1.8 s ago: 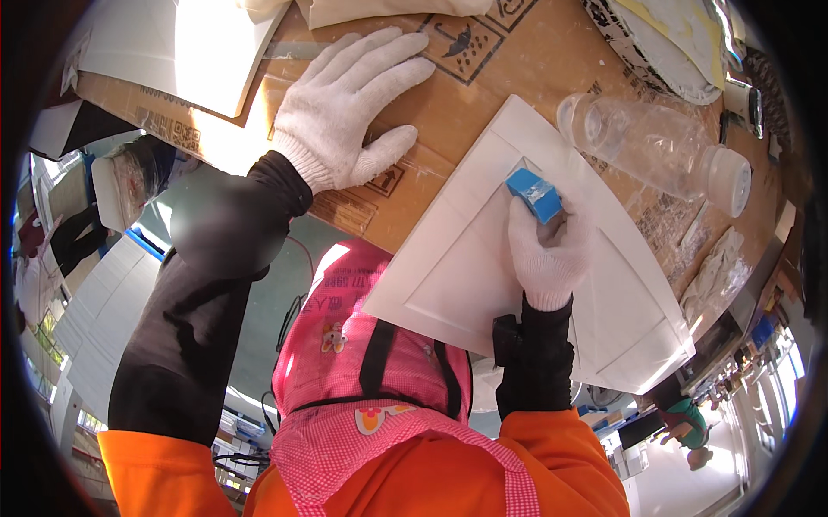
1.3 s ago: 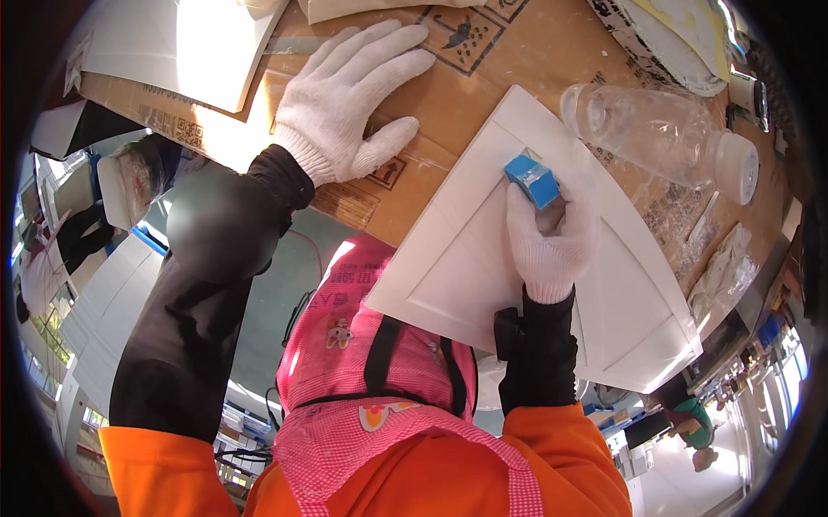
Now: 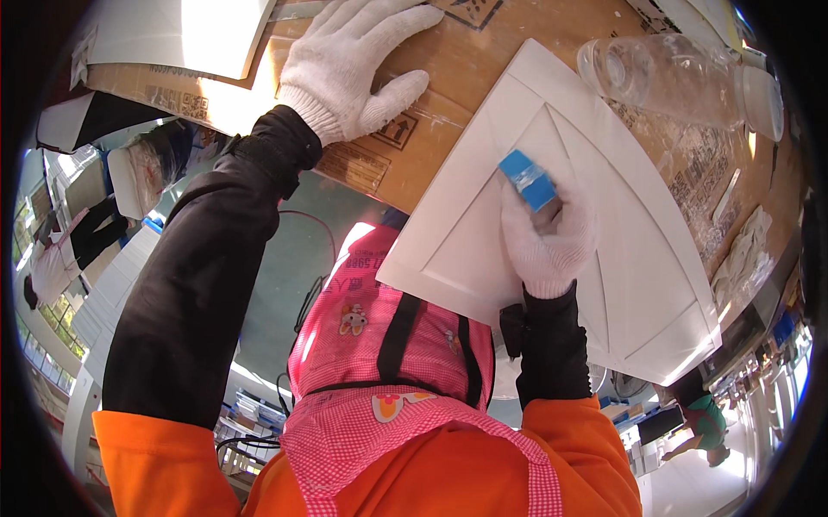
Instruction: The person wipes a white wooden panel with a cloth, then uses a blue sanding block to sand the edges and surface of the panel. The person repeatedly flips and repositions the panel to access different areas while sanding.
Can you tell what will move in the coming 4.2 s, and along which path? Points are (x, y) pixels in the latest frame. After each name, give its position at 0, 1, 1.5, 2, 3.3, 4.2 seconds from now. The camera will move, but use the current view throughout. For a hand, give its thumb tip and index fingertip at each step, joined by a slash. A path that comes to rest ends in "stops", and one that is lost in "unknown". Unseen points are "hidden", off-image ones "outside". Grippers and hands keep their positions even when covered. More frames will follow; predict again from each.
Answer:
blue sanding block: (528, 180) (508, 197) (468, 242) (454, 258) (498, 212) (630, 192)
right hand: (491, 202)/(522, 170) (477, 232)/(494, 205) (460, 260)/(471, 237) (453, 271)/(458, 248) (495, 210)/(510, 182) (621, 195)/(635, 185)

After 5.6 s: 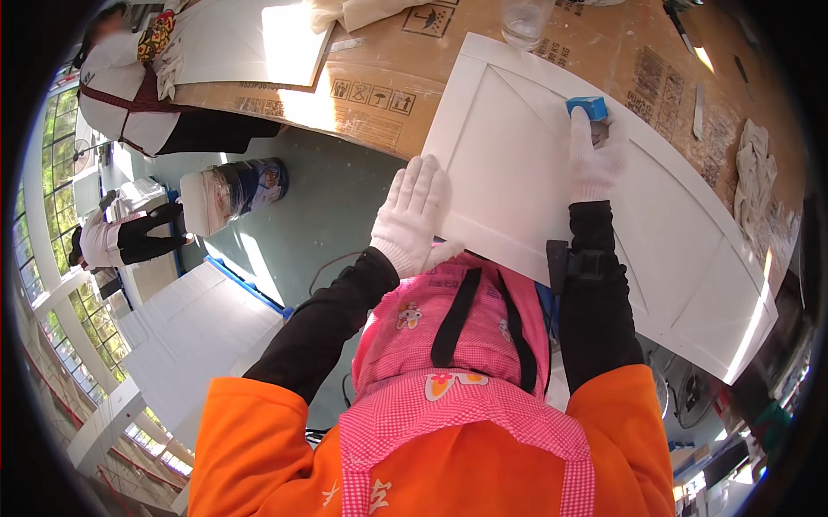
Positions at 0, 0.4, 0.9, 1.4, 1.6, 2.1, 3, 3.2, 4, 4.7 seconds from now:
blue sanding block: (587, 109) (586, 106) (609, 116) (440, 238) (480, 235) (432, 248) (403, 247) (405, 251) (405, 229) (405, 217)
left hand: (461, 243)/(439, 166) (431, 281)/(421, 224) (430, 57)/(409, 72) (440, 66)/(422, 76) (438, 59)/(419, 75) (441, 59)/(423, 72) stops
right hand: (576, 112)/(590, 103) (574, 106)/(588, 98) (600, 124)/(607, 120) (442, 247)/(450, 229) (472, 247)/(480, 231) (425, 260)/(436, 235) (405, 261)/(407, 238) (410, 268)/(411, 243) (408, 243)/(413, 219) (413, 230)/(413, 205)

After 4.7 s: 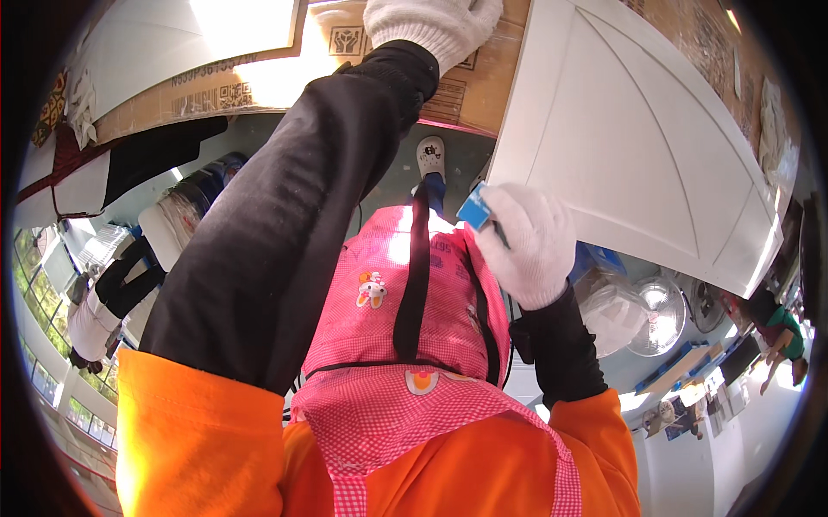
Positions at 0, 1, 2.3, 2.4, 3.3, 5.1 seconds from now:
blue sanding block: (476, 208) (510, 252) (639, 274) (669, 276) (499, 255) (630, 236)
left hand: outside/(459, 5) outside/(457, 2) outside outside/(442, 1) outside/(447, 6) outside/(424, 11)
right hand: (486, 222)/(489, 193) (508, 264)/(520, 245) (636, 276)/(646, 257) (663, 277)/(664, 255) (507, 262)/(493, 234) (635, 246)/(627, 230)

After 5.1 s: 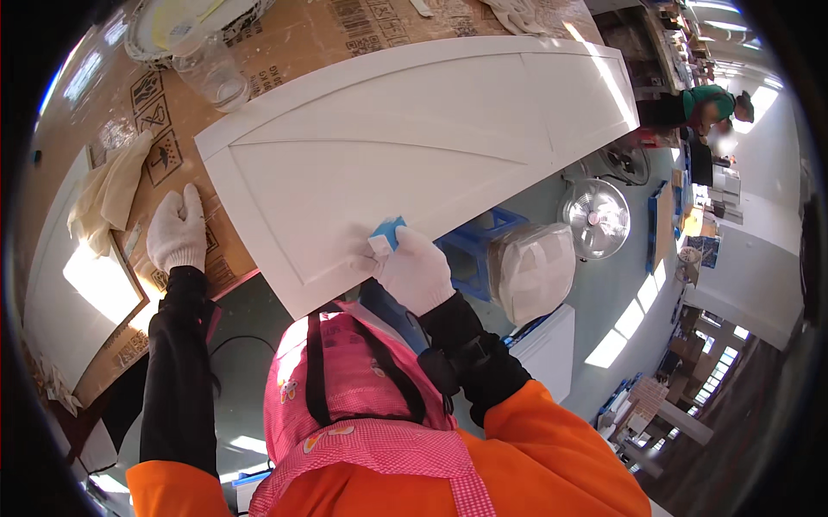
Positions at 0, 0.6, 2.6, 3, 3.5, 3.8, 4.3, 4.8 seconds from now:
blue sanding block: (387, 237) (570, 159) (562, 163) (567, 154) (563, 158) (561, 157) (572, 152) (570, 151)
left hand: (191, 188)/(181, 220) (148, 200)/(153, 234) (376, 129)/(373, 80) (373, 127)/(371, 80) (372, 128)/(366, 80) (374, 129)/(364, 81) (374, 127)/(370, 81) (377, 128)/(371, 80)
right hand: (400, 237)/(379, 236) (577, 160)/(569, 158) (557, 170)/(563, 153) (560, 160)/(566, 148) (558, 164)/(562, 152) (557, 163)/(561, 149) (564, 160)/(568, 148) (563, 158)/(568, 147)

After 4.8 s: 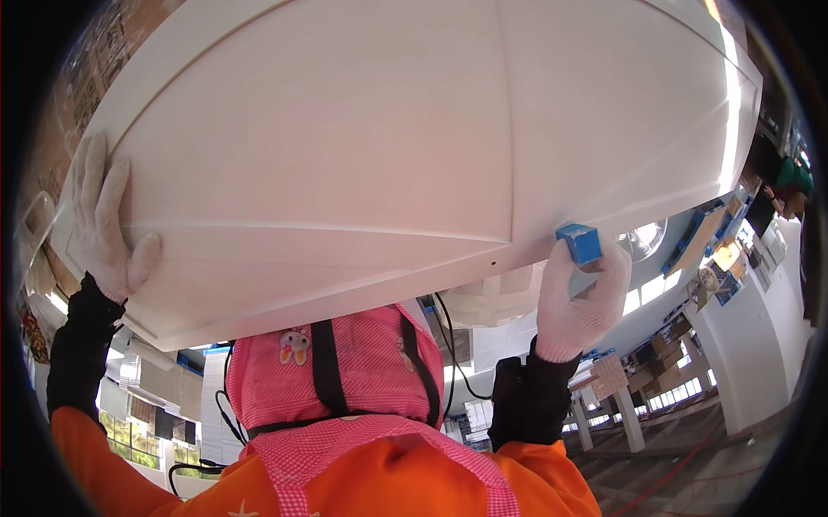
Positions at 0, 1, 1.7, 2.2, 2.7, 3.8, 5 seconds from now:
blue sanding block: (578, 243) (586, 244) (626, 229) (634, 230) (616, 227) (675, 224) (490, 267)
right hand: (560, 244)/(580, 235) (568, 246)/(587, 235) (611, 227)/(627, 223) (621, 231)/(636, 225) (603, 227)/(621, 218) (679, 231)/(671, 199) (473, 268)/(497, 255)

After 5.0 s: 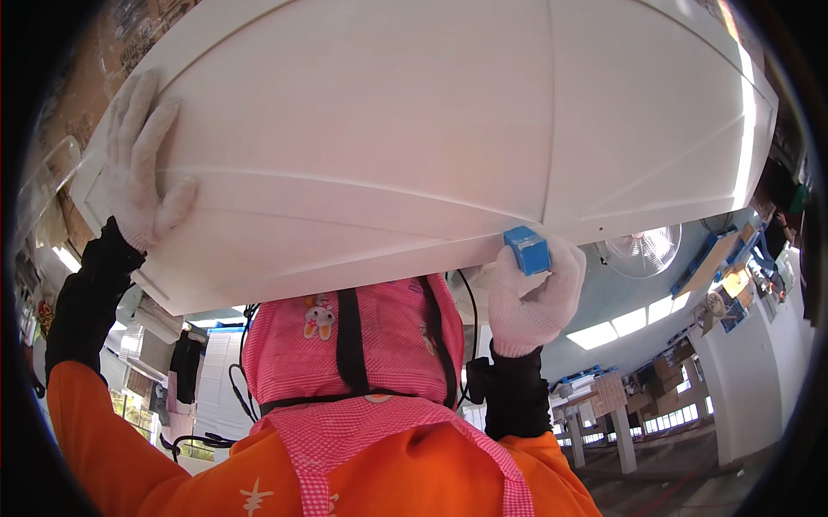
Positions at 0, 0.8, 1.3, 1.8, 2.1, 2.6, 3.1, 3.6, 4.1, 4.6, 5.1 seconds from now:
blue sanding block: (527, 249) (510, 261) (637, 246) (384, 241) (670, 187) (660, 169) (336, 242) (644, 211) (608, 196) (610, 201) (536, 215)
left hand: (187, 169)/(172, 94) (187, 170)/(174, 94) (196, 163)/(189, 84) (203, 90)/(215, 17) (218, 80)/(231, 6) (309, 49)/outside (149, 185)/(166, 131) (162, 202)/(159, 136) (160, 196)/(158, 137) stops
right hand: (509, 250)/(535, 238) (491, 254)/(523, 240) (622, 240)/(630, 227) (388, 249)/(372, 209) (681, 195)/(671, 170) (665, 172)/(659, 149) (338, 252)/(330, 216) (647, 214)/(649, 203) (595, 198)/(615, 192) (598, 200)/(620, 197) (517, 216)/(545, 207)

